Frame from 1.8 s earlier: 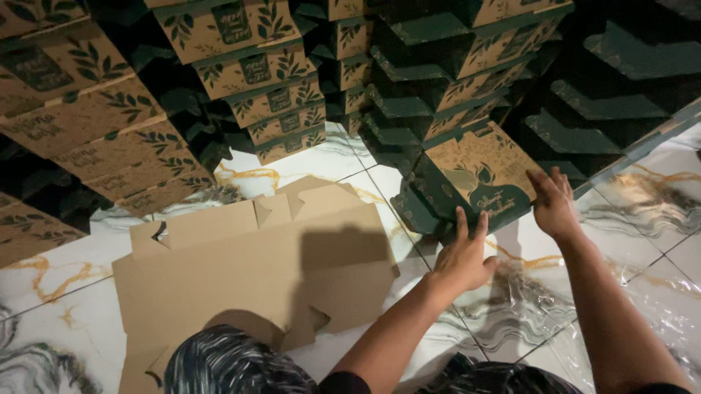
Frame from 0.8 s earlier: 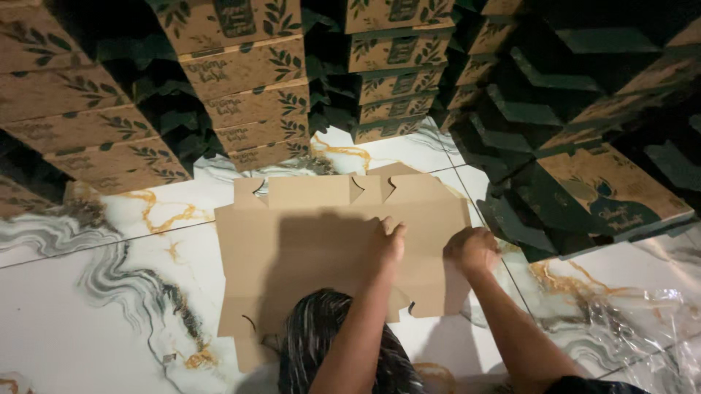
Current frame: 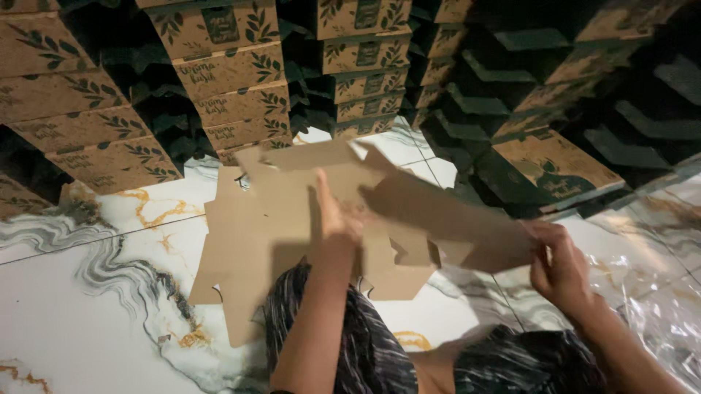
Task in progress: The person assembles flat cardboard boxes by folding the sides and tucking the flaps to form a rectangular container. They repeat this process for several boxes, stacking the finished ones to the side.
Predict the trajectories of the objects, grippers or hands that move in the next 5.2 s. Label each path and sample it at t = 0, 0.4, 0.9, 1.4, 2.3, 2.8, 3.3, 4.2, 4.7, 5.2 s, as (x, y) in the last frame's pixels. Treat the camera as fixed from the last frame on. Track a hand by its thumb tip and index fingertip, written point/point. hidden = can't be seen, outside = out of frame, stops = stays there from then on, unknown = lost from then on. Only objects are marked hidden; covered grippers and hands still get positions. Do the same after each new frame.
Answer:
brown and green printed cardboard box: (378, 208) (391, 219) (393, 220) (394, 228) (389, 202) (421, 219) (415, 213) (372, 213) (382, 220) (388, 229)
left hand: (321, 174)/(327, 194) (344, 193)/(340, 196) (393, 217)/(392, 212) (425, 220)/(429, 228) (410, 225)/(411, 211) (446, 220)/(448, 221) (447, 227)/(449, 217) (402, 241)/(391, 238) (412, 212)/(411, 217) (426, 230)/(432, 232)
right hand: (540, 250)/(535, 231) (535, 297)/(522, 270) (481, 231)/(484, 215) (482, 242)/(458, 207) (414, 286)/(425, 247) (489, 227)/(496, 212) (471, 221)/(476, 213) (419, 280)/(428, 241) (478, 264)/(475, 248) (451, 267)/(444, 246)

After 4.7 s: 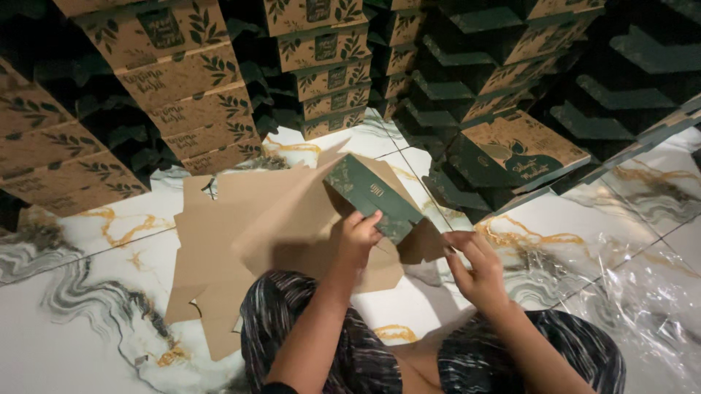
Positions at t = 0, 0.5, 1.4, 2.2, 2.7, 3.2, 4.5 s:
brown and green printed cardboard box: (345, 219) (354, 227) (339, 234) (348, 204) (352, 231) (385, 233) (405, 230)
left hand: (383, 205)/(383, 209) (399, 221)/(405, 222) (413, 240)/(416, 240) (421, 216)/(418, 209) (401, 224)/(397, 215) (413, 185)/(405, 167) (381, 268)/(379, 220)
right hand: (451, 249)/(446, 234) (425, 255)/(416, 235) (374, 221)/(378, 179) (413, 202)/(417, 198) (421, 228)/(426, 211) (429, 227)/(429, 226) (420, 275)/(429, 231)

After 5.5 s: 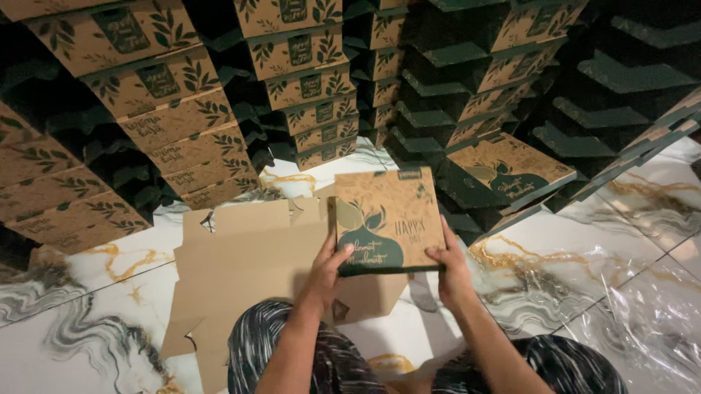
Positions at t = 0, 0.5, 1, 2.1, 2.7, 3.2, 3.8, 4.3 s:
brown and green printed cardboard box: (387, 220) (447, 166) (531, 168) (522, 150) stops
brown and green printed cardboard box: (283, 274) (283, 274) (283, 274) (283, 274) (317, 245) (349, 270) (329, 243) (343, 262)
left hand: (348, 247)/(342, 223) (336, 239)/(348, 225) (354, 246)/(370, 240) (359, 244)/(369, 249) (343, 233)/(355, 248) (328, 235)/(329, 240) (367, 253)/(373, 262) (407, 276)/(405, 273)
right hand: (431, 251)/(435, 217) (520, 185)/(517, 181) (603, 165)/(588, 168) (369, 216)/(380, 190) (435, 236)/(424, 221) (478, 334)/(461, 304) (444, 291)/(409, 254) (418, 281)/(409, 261)

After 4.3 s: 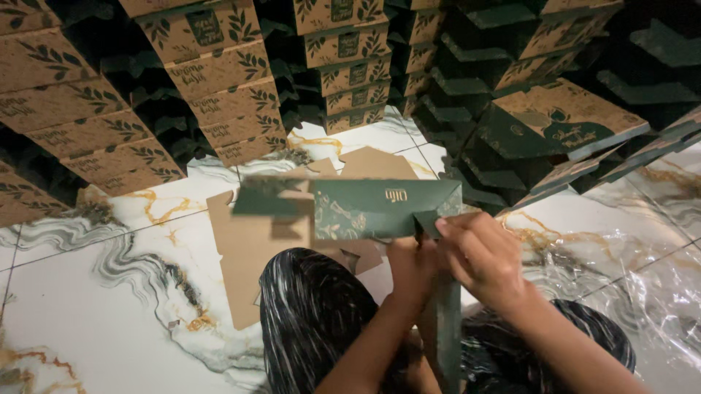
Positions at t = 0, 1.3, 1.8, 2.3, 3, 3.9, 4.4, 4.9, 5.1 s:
brown and green printed cardboard box: (378, 213) (397, 221) (388, 201) (388, 192) (398, 194) (387, 211) (399, 180) (365, 182) (364, 175)
left hand: (433, 238)/(430, 235) (421, 240)/(417, 244) (440, 234)/(437, 234) (449, 189)/(453, 174) (443, 200)/(449, 199) (338, 216)/(327, 230) (340, 166)/(340, 162) (388, 166)/(380, 129) (397, 174)/(388, 176)
right hand: (447, 239)/(441, 218) (444, 226)/(449, 207) (452, 220)/(451, 201) (480, 202)/(488, 174) (448, 226)/(457, 189) (448, 239)/(472, 221) (464, 222)/(504, 190) (444, 227)/(442, 188) (434, 231)/(424, 197)

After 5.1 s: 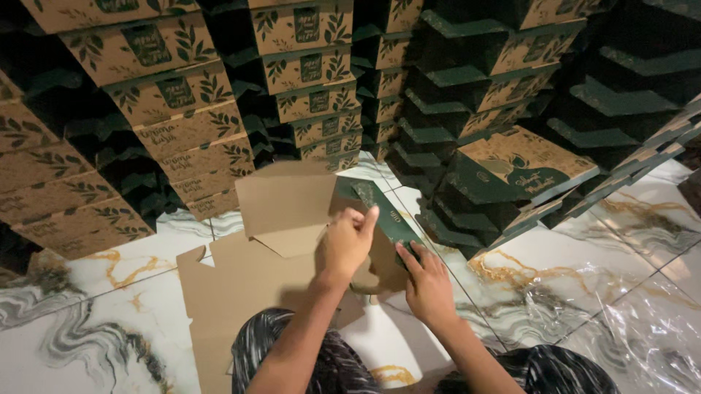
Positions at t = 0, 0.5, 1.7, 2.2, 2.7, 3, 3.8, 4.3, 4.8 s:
brown and green printed cardboard box: (340, 224) (335, 245) (340, 281) (333, 273) (327, 289) (335, 277) (393, 282) (389, 279) (387, 258)
left hand: (372, 221)/(364, 222) (368, 247)/(373, 246) (417, 286)/(415, 271) (388, 258)/(376, 242) (368, 279)/(359, 265) (384, 274)/(377, 262) (385, 319)/(383, 315) (372, 285)/(349, 270) (387, 314)/(372, 258)
right hand: (413, 277)/(400, 243) (439, 292)/(434, 269) (354, 252)/(351, 237) (393, 247)/(389, 236) (390, 270)/(386, 257) (405, 277)/(396, 256) (484, 283)/(482, 274) (418, 267)/(421, 265) (406, 300)/(409, 253)

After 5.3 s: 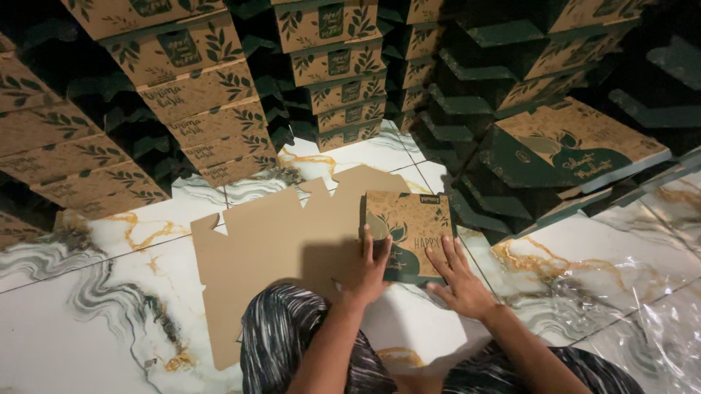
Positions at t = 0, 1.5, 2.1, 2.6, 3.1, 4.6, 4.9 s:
brown and green printed cardboard box: (407, 235) (599, 133) (620, 128) hidden hidden (587, 130) (587, 130)
flat brown die-cut cardboard blanks: (307, 246) (307, 246) (307, 246) (307, 246) (327, 263) (362, 234) (356, 253)
left hand: (391, 281)/(389, 234) (404, 229)/(400, 211) (375, 234)/(380, 238) (387, 231)/(384, 230) (371, 236)/(361, 240) (259, 211)/(250, 205) (264, 216)/(262, 206)
right hand: (426, 288)/(427, 248) (680, 129)/(668, 126) (678, 127)/(679, 129) unknown

